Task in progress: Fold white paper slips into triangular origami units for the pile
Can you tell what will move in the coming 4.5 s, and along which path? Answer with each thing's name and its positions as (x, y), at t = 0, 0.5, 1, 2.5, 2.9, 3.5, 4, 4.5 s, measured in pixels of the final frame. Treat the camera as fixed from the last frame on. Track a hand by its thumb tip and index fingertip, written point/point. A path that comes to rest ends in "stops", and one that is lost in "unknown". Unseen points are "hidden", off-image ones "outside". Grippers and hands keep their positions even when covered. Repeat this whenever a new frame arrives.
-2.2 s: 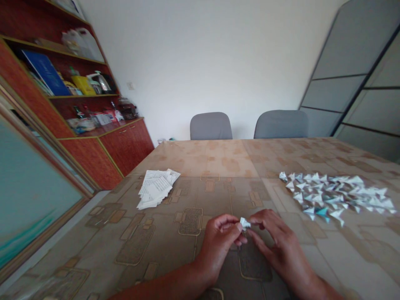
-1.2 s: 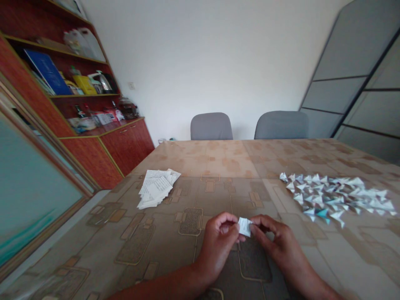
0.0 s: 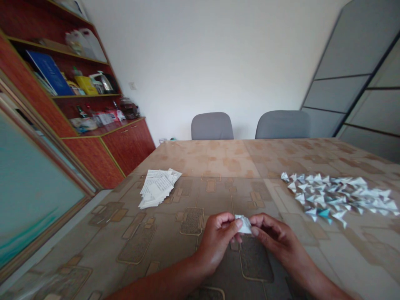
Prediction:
folded white paper slip: (244, 224) (246, 231) (249, 226) (243, 228) (242, 229) (248, 230) (251, 235) (250, 235)
left hand: (244, 220)/(243, 231) (249, 226)/(241, 237) (250, 237)/(244, 225) (246, 225)/(239, 228) (248, 226)/(245, 221) (252, 233)/(248, 222) (253, 240)/(249, 226) (252, 237)/(247, 225)
right hand: (252, 228)/(248, 233) (253, 230)/(249, 227) (254, 224)/(253, 227) (253, 234)/(247, 234) (252, 236)/(246, 237) (254, 233)/(249, 233) (256, 233)/(252, 236) (259, 237)/(250, 232)

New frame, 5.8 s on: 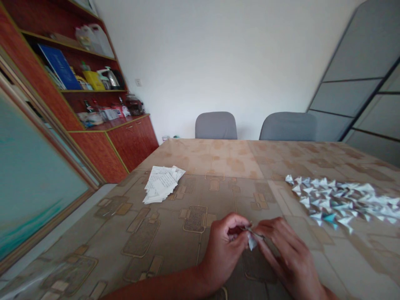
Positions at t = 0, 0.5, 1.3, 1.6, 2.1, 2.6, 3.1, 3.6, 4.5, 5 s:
left hand: (249, 234)/(251, 231) (247, 232)/(252, 236) (252, 223)/(250, 227) (255, 226)/(249, 230) (256, 228)/(249, 233) (256, 235)/(250, 240) (254, 230)/(248, 234) (253, 233)/(249, 237) (254, 227)/(249, 235) (254, 227)/(250, 236)
right hand: (258, 238)/(252, 235) (259, 237)/(254, 240) (259, 226)/(255, 230) (258, 229)/(255, 232) (257, 229)/(256, 235) (259, 229)/(262, 239) (255, 230)/(252, 234) (253, 229)/(256, 238) (256, 228)/(253, 235) (256, 226)/(254, 236)

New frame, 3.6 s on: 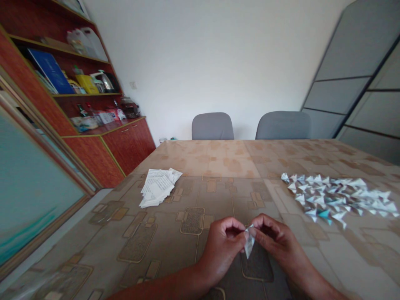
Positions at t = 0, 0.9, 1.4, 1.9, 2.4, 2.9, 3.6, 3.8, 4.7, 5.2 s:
folded white paper slip: (249, 242) (247, 239) (248, 239) (248, 242) (250, 238) (249, 239) (249, 229) (250, 227) (248, 229) (245, 219)
left hand: (250, 233)/(246, 237) (251, 227)/(246, 235) (250, 227)/(247, 236) (253, 230)/(247, 239) (255, 240)/(250, 237) (251, 240)/(246, 229) (254, 232)/(249, 237) (253, 232)/(246, 236) (249, 227)/(242, 232) (246, 217)/(250, 225)
right hand: (250, 228)/(253, 237) (252, 227)/(250, 234) (253, 226)/(251, 235) (250, 227)/(255, 237) (253, 226)/(257, 237) (257, 220)/(263, 236) (254, 223)/(258, 234) (257, 220)/(262, 233) (253, 226)/(258, 235) (257, 232)/(251, 235)

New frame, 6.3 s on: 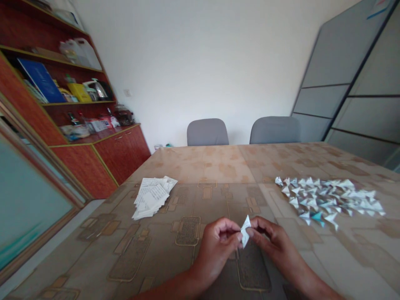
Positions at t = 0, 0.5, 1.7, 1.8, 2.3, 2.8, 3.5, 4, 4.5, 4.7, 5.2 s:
folded white paper slip: (245, 231) (242, 227) (240, 225) (239, 226) (241, 226) (237, 225) (241, 229) (244, 231) stops
left hand: (247, 234)/(241, 236) (245, 232)/(237, 236) (243, 228)/(239, 234) (242, 228)/(240, 234) (241, 226)/(236, 231) (237, 223)/(230, 221) (239, 229)/(244, 229) (244, 236)/(245, 234) (244, 238)/(246, 233) (246, 242)/(246, 233) (248, 246)/(247, 230)
right hand: (248, 228)/(247, 238) (245, 232)/(245, 240) (248, 236)/(245, 228) (249, 235)/(246, 232) (248, 230)/(244, 236) (246, 231)/(241, 236) (247, 230)/(245, 239) (250, 231)/(249, 242) (250, 228)/(250, 240) (250, 227)/(254, 241) (252, 227)/(257, 244)

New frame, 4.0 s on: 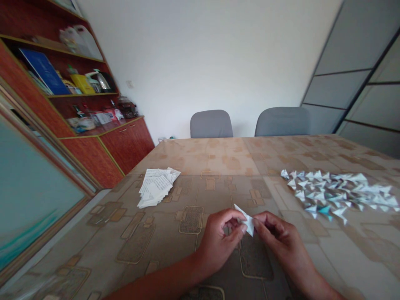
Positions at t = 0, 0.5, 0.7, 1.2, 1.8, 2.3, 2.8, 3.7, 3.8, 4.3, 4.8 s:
left hand: (247, 226)/(248, 225) (247, 228)/(249, 224) (249, 232)/(249, 224) (251, 237)/(250, 221) (244, 224)/(247, 217) (242, 221)/(244, 213) (244, 224)/(248, 218) (251, 223)/(245, 212) (253, 224)/(247, 214) (252, 227)/(246, 210) (243, 223)/(250, 215)
right hand: (253, 222)/(252, 233) (254, 220)/(253, 231) (254, 218)/(257, 232) (255, 218)/(260, 234) (255, 219)/(254, 231) (248, 230)/(247, 213) (253, 230)/(246, 217) (255, 232)/(251, 228) (255, 232)/(250, 228) (255, 229)/(251, 227) (258, 229)/(253, 227)

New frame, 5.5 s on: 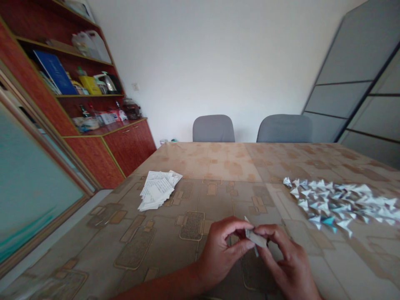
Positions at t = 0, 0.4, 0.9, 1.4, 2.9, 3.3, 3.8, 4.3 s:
folded white paper slip: (255, 238) (256, 239) (256, 240) (255, 238) (253, 244) (254, 249) (256, 249) (249, 240)
left hand: (255, 243)/(257, 232) (256, 243)/(256, 234) (254, 244)/(257, 240) (255, 234)/(250, 232) (257, 236)/(254, 244) (256, 237)/(257, 251) (257, 241)/(255, 248) (252, 231)/(248, 238)
right hand: (260, 241)/(255, 238) (260, 240)/(257, 242) (261, 242)/(257, 241) (267, 232)/(257, 236) (257, 238)/(257, 241) (258, 237)/(257, 247) (259, 236)/(257, 245) (255, 232)/(251, 237)

